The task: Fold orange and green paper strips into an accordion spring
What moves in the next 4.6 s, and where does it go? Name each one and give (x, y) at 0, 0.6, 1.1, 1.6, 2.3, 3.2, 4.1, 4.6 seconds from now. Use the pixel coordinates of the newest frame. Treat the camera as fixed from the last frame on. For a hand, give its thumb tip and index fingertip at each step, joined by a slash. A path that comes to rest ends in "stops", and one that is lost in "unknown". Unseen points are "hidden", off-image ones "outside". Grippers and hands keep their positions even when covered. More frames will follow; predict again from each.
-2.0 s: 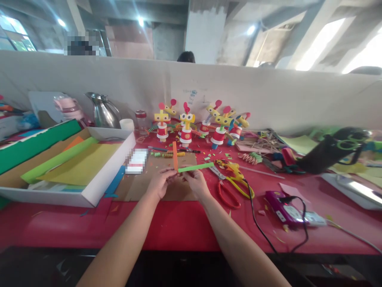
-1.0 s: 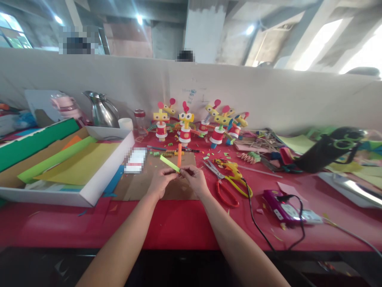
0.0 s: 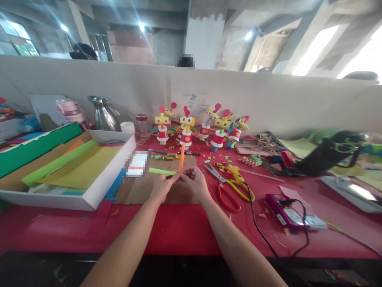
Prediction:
right hand: (181, 175)/(185, 171) (182, 176)/(180, 177) (182, 173)/(179, 175) (179, 175)/(178, 171) (181, 174)/(180, 175) (181, 175)/(181, 179) (182, 174)/(181, 174) (181, 175)/(178, 174)

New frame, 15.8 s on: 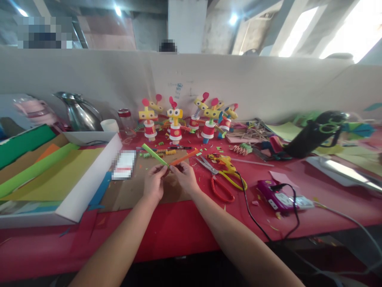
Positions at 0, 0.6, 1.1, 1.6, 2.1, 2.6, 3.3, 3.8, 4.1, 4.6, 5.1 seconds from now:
joined orange and green paper strips: (168, 165) (170, 166) (172, 166) (171, 165) (174, 168) (172, 167) (170, 164) (178, 161) (177, 162) (174, 169) (174, 168)
right hand: (171, 166)/(172, 167) (172, 166)/(171, 170) (175, 167)/(175, 171) (171, 167)/(169, 166) (174, 169)/(172, 170) (172, 168)/(171, 168) (172, 166)/(171, 164) (178, 163)/(179, 161) (178, 163)/(178, 163) (175, 169)/(175, 169) (173, 167)/(174, 166)

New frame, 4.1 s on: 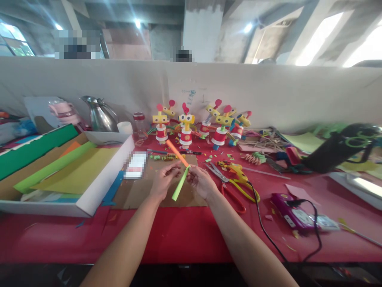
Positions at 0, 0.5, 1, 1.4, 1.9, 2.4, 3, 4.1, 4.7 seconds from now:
joined orange and green paper strips: (187, 167) (185, 173) (184, 172) (182, 171) (181, 171) (183, 173) (182, 173) (183, 174) (182, 171)
right hand: (189, 167)/(189, 167) (185, 173)/(185, 173) (184, 171)/(184, 170) (183, 172)/(183, 168) (183, 170)/(182, 168) (184, 170)/(185, 173) (183, 170)/(183, 172) (184, 171)/(184, 172) (182, 173)/(181, 169)

